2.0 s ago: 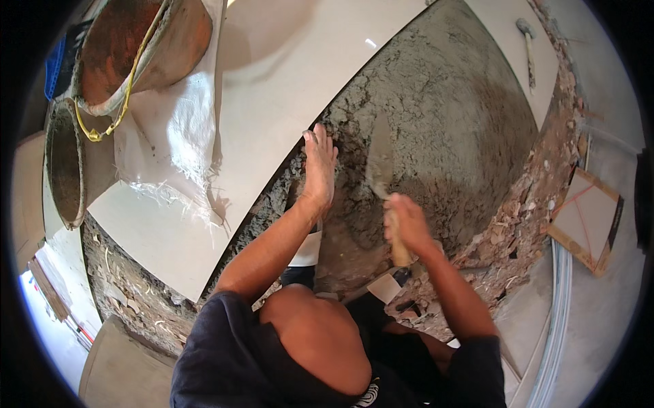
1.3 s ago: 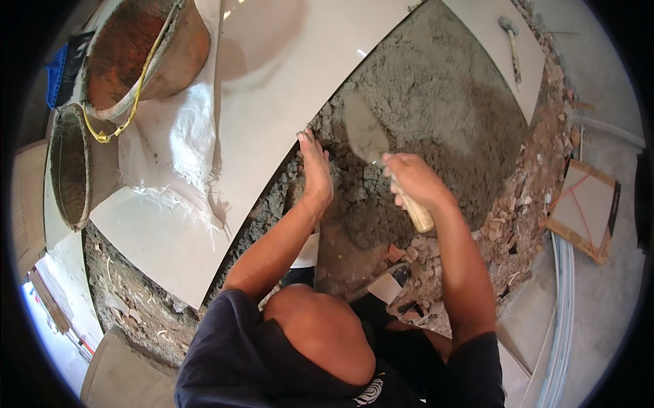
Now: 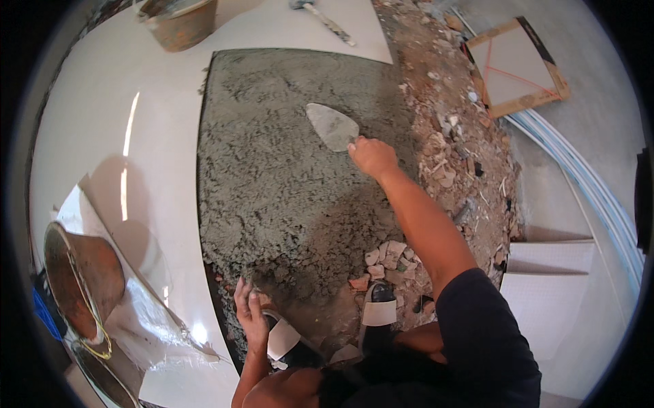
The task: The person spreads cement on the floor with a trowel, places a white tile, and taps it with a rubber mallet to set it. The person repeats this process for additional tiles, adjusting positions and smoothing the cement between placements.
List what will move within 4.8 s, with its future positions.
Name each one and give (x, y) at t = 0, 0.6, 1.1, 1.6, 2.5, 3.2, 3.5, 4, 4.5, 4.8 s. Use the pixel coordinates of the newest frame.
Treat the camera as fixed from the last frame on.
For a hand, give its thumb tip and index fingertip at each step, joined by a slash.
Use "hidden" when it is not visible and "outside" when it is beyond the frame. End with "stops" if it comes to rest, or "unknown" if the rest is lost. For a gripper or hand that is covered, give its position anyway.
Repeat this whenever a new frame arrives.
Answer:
wooden-handled trowel: (340, 133) (387, 175) (329, 271) (337, 287) stops
left hand: (252, 295)/(249, 284) (246, 302)/(254, 297) (233, 330)/(232, 319) unknown
right hand: (352, 147)/(361, 148) (401, 172)/(402, 189) (350, 283)/(355, 283) (438, 387)/(433, 367) outside outside outside (537, 360)/(533, 360) (557, 324)/(563, 324) (557, 324)/(563, 325)

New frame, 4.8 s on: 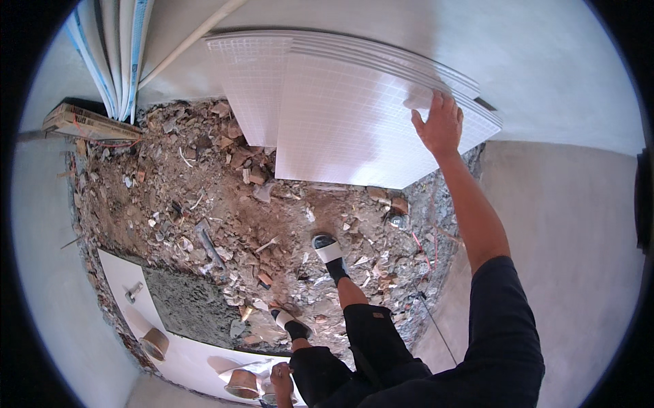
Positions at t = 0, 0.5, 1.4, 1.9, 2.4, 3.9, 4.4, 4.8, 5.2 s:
large white tile: (358, 124) (364, 140) (355, 229) (279, 285) (201, 271) (204, 290) (251, 340) (208, 349) (198, 315)
left hand: (283, 365)/(285, 364) (345, 299)/(340, 294) (388, 273)/(385, 268) (273, 346)/(280, 337) (147, 293)/(157, 285) (186, 351)/(189, 354) (253, 395)/(263, 397) (232, 391)/(242, 392) (214, 357)/(225, 353)
right hand: (417, 112)/(437, 91) (433, 140)/(447, 120) (468, 237)/(477, 243) (408, 307)/(417, 309) (290, 306)/(306, 314) (271, 211)/(287, 208) (333, 290)/(358, 280) (215, 322)/(235, 309) (191, 280)/(204, 265)

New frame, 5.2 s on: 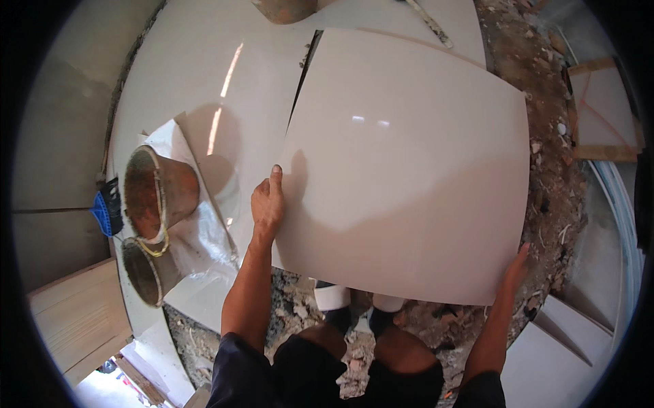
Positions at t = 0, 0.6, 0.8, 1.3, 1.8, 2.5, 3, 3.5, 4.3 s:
large white tile: (407, 168) (389, 138) (389, 137) (386, 140) (387, 139) (399, 143) (396, 145) (397, 140) (386, 131)
left hand: (275, 167)/(279, 197) (278, 142)/(284, 167) (277, 139)/(284, 165) (274, 137)/(281, 160) (274, 138)/(280, 161) (264, 137)/(271, 155) (275, 142)/(271, 154) (260, 137)/(246, 132) (393, 102)/(379, 81)
right hand: (527, 244)/(513, 252) (507, 207)/(499, 217) (506, 204)/(498, 216) (503, 199)/(495, 211) (501, 198)/(490, 210) (490, 198)/(478, 210) (480, 198)/(477, 206) (497, 179)/(499, 181) (403, 115)/(419, 97)

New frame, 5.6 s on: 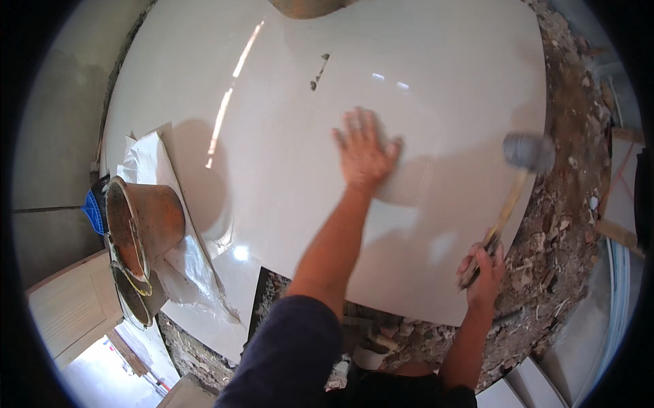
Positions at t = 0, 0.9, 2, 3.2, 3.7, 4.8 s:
rubber mallet: (511, 199) (421, 167) (423, 195) (379, 215) (376, 204) (404, 186)
left hand: (398, 141)/(368, 110) (363, 129)/(315, 117) (337, 178)/(303, 158) (324, 214)/(293, 190) (324, 214)/(293, 189) (343, 170)/(305, 143)
right hand: (490, 245)/(484, 235) (421, 214)/(432, 206) (413, 235)/(424, 227) (373, 262)/(384, 256) (370, 255)/(381, 253) (402, 244)/(411, 240)

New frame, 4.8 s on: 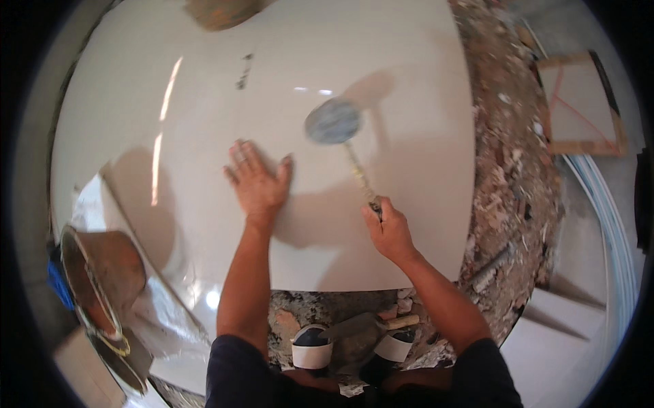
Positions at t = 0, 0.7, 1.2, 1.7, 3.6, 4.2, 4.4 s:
rubber mallet: (349, 153) (437, 211) (394, 272) (401, 267) (375, 239) (488, 300) (486, 305)
left hand: (286, 160)/(243, 144) (380, 187)/(371, 146) (338, 253)/(338, 207) unknown
right hand: (367, 212)/(374, 206) (424, 258)/(428, 254) (397, 309)/(404, 308) (399, 305)/(407, 302) (384, 280)/(392, 272) (468, 318)/(475, 326) (480, 288)/(491, 287)

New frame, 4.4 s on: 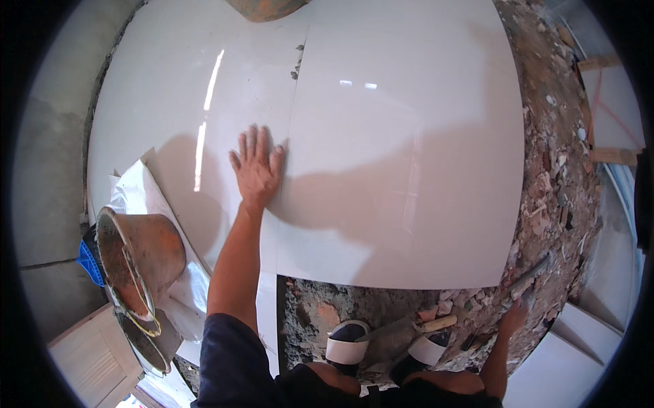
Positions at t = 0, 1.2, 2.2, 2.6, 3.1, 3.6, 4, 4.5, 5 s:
large white tile: (404, 148) (404, 148) (404, 148) (399, 153) (409, 153) (412, 171) (438, 209) (531, 229) (524, 254)
left hand: (282, 150)/(262, 129) (279, 131)/(251, 112) (273, 263)/(278, 262) (275, 253)/(278, 254) (266, 255)/(270, 250) (236, 193)/(245, 201) (230, 256)/(237, 237) (527, 183)/(481, 176) (533, 225)/(512, 221)
right hand: (517, 296)/(528, 296) (282, 52)/(307, 34) (486, 293)/(476, 296) (493, 255)/(489, 255) (505, 248)/(502, 248) (519, 248)/(508, 249) (525, 297)/(512, 297) (557, 320)/(545, 319) (557, 320)/(548, 324)

